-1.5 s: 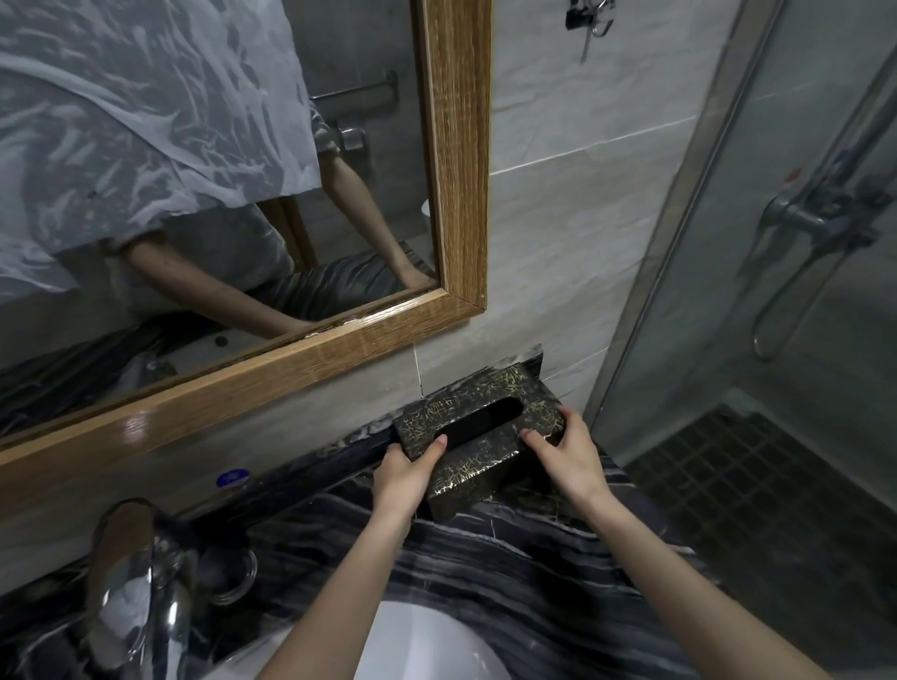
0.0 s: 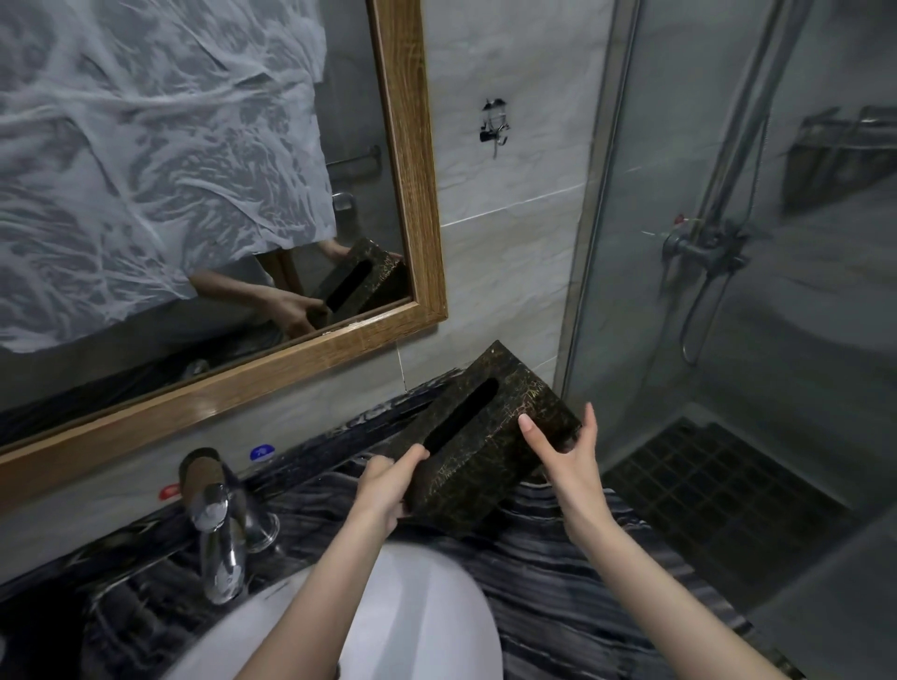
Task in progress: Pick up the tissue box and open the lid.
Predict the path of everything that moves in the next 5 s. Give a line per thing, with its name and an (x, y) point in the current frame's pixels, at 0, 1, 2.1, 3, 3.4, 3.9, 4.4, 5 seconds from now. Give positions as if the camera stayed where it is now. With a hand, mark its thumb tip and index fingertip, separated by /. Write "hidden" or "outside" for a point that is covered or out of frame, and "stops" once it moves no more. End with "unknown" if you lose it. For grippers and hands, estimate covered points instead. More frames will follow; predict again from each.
black and gold tissue box: (476, 439) (534, 460) (536, 521) (538, 574) (537, 576) (538, 576) (543, 578) (529, 577)
left hand: (429, 451)/(425, 465) (483, 456)/(494, 429) (518, 514)/(522, 512) (520, 558)/(528, 564) (528, 565)/(509, 551) (529, 565)/(519, 554) (529, 566)/(519, 556) (506, 561)/(506, 557)
right hand: (519, 421)/(582, 394) (549, 439)/(567, 412) (578, 493)/(555, 481) (575, 539)/(553, 550) (574, 540)/(551, 565) (576, 538)/(562, 565) (608, 545)/(599, 599) (645, 584)/(626, 589)

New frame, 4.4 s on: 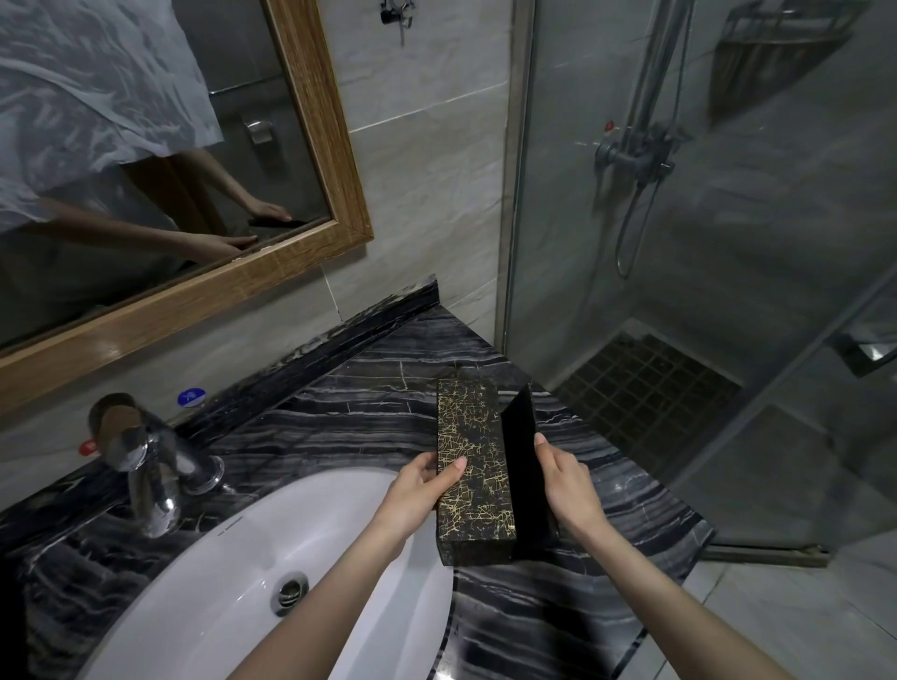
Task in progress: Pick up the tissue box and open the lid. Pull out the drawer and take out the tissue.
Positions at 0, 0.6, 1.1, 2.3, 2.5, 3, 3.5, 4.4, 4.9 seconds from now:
black and gold tissue box: (479, 470) (469, 472) (478, 467) (508, 483) (507, 483) (506, 484) (498, 481) stops
left hand: (466, 462)/(460, 457) (446, 461)/(448, 460) (440, 440)/(446, 459) (466, 489)/(457, 479) (467, 488)/(454, 475) (461, 498)/(464, 480) (403, 502)/(417, 495) (178, 649)/(190, 646) outside
right hand: (539, 434)/(531, 481) (573, 464)/(558, 471) (609, 444)/(581, 454) (626, 477)/(618, 491) (616, 490)/(613, 484) (611, 502)/(607, 489) (565, 449)/(549, 439) (336, 522)/(338, 512) (210, 606)/(211, 593)

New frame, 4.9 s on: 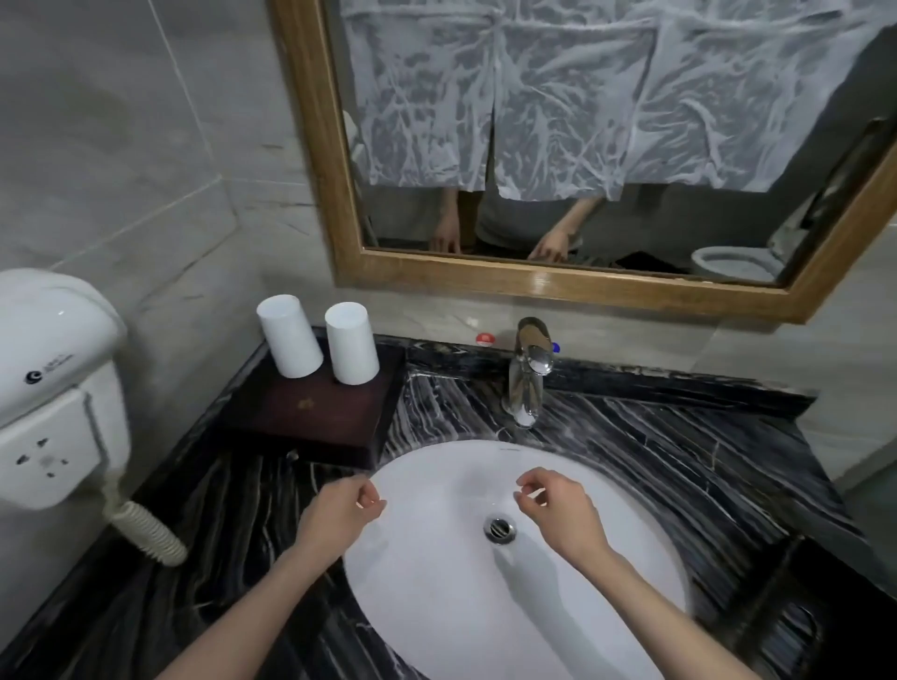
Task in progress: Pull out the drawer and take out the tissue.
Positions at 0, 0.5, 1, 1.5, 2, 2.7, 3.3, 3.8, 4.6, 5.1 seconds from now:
dark wooden drawer: (294, 451) (294, 451) (294, 451) (293, 448) (293, 448) (292, 458) (278, 482) (272, 501) (270, 508) (272, 513)
left hand: (385, 501)/(375, 506) (313, 495)/(300, 493) (294, 474)/(279, 472) (296, 456)/(287, 456) (294, 454)/(289, 460) (285, 475)/(276, 477) (269, 511)/(258, 515) (259, 532)/(249, 535) (255, 545)/(244, 549) (231, 531)/(223, 545)
right hand: (518, 492)/(517, 484) (427, 465)/(429, 458) (369, 434)/(375, 414) (367, 421)/(372, 396) (372, 420)/(373, 399) (374, 420)/(372, 399) (373, 422)/(374, 400) (373, 424)/(375, 401) (371, 430)/(374, 401) (366, 428)/(369, 407)

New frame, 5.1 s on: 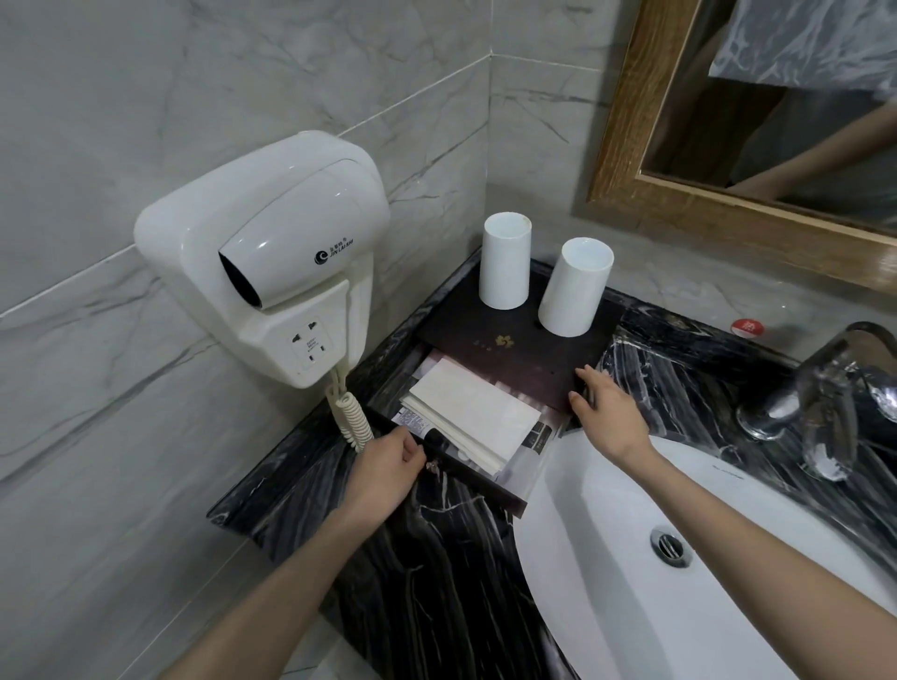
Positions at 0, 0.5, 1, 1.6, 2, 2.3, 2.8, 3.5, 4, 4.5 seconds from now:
stack of white tissues: (471, 414) (471, 414) (475, 416) (474, 420) (475, 422) (473, 421) (473, 416) (507, 397) (603, 416) (727, 512)
left hand: (420, 448)/(414, 461) (425, 395)/(424, 393) (429, 377)/(414, 375) (432, 377)/(419, 386) (436, 377)/(418, 382) (434, 377)/(419, 382) (433, 372)/(420, 370) (469, 351)/(460, 346) (574, 361)/(570, 358) (748, 429)/(761, 424)
right hand: (574, 392)/(578, 368) (525, 400)/(524, 392) (525, 420)/(533, 426) (507, 421)/(512, 424) (507, 423)/(509, 424) (507, 423)/(508, 426) (514, 424)/(504, 418) (556, 422)/(554, 417) (691, 463)/(678, 450) (861, 567)/(799, 545)

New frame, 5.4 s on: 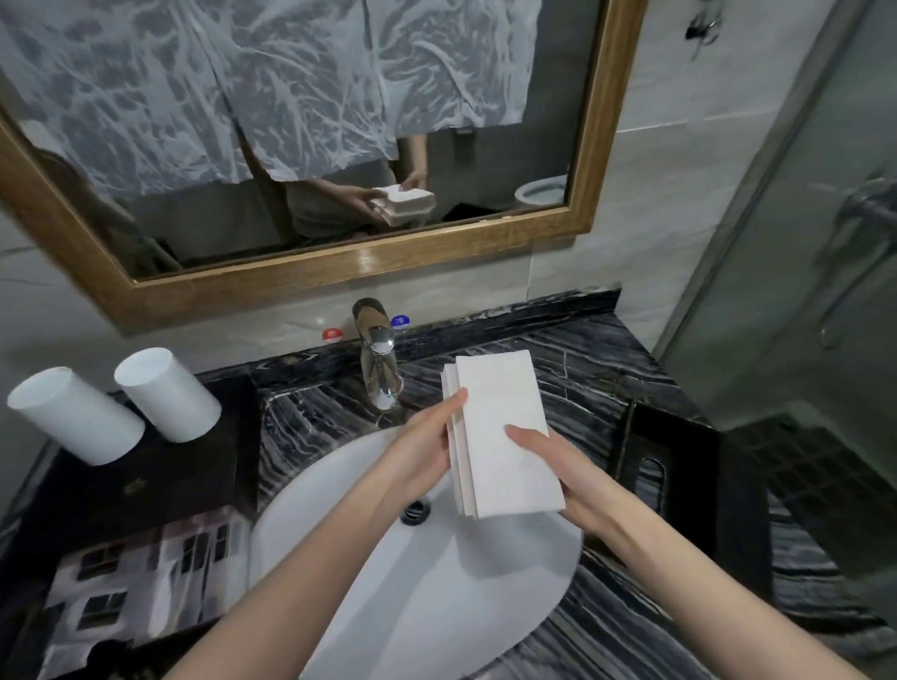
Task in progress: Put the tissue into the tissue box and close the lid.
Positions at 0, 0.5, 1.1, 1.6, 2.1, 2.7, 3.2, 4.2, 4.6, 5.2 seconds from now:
stack of white tissues: (502, 435) (560, 433) (649, 457) (696, 474) (684, 477) (667, 478) (668, 478) (677, 484) stops
left hand: (467, 393)/(488, 397) (551, 406)/(554, 399) (634, 430)/(636, 434) (677, 453)/(665, 451) (662, 478)/(685, 465) (667, 486)/(644, 468) (674, 483)/(648, 461) (654, 475)/(638, 443) (640, 448)/(648, 441) (505, 429)/(512, 425)
right hand: (501, 430)/(485, 415) (555, 422)/(549, 397) (644, 445)/(641, 435) (690, 466)/(704, 453) (687, 483)/(694, 459) (672, 471)/(687, 471) (671, 476)/(685, 477) (689, 467)/(694, 452) (675, 434)/(657, 421) (541, 412)/(534, 402)

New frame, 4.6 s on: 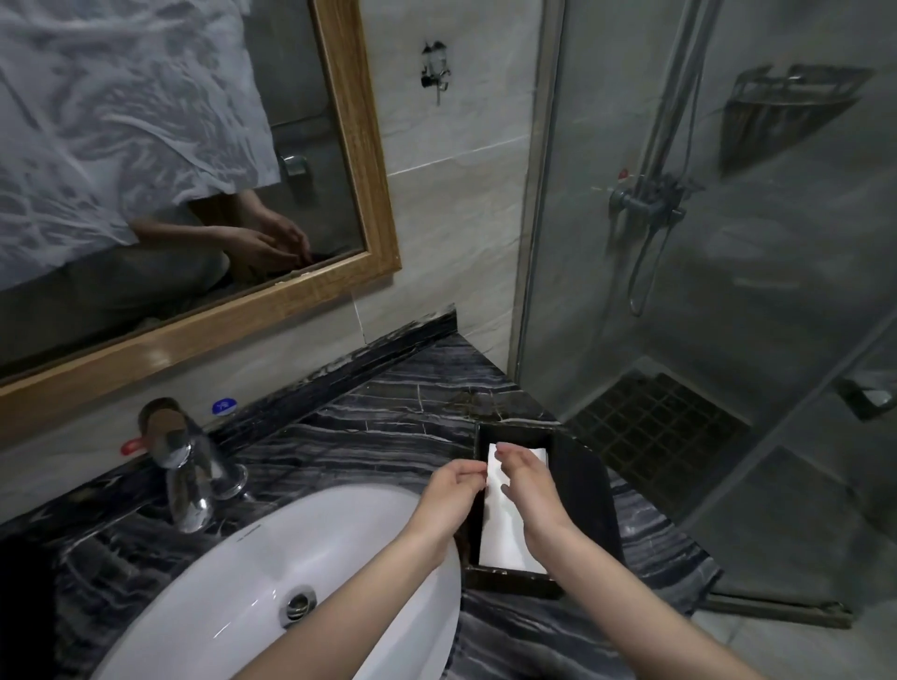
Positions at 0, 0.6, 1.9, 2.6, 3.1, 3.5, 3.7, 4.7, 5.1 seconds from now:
left hand: (479, 478)/(488, 465) (339, 508)/(348, 498) outside outside outside outside outside outside outside
right hand: (505, 454)/(491, 444) (370, 478)/(360, 470) outside/(63, 662) outside outside outside outside outside outside

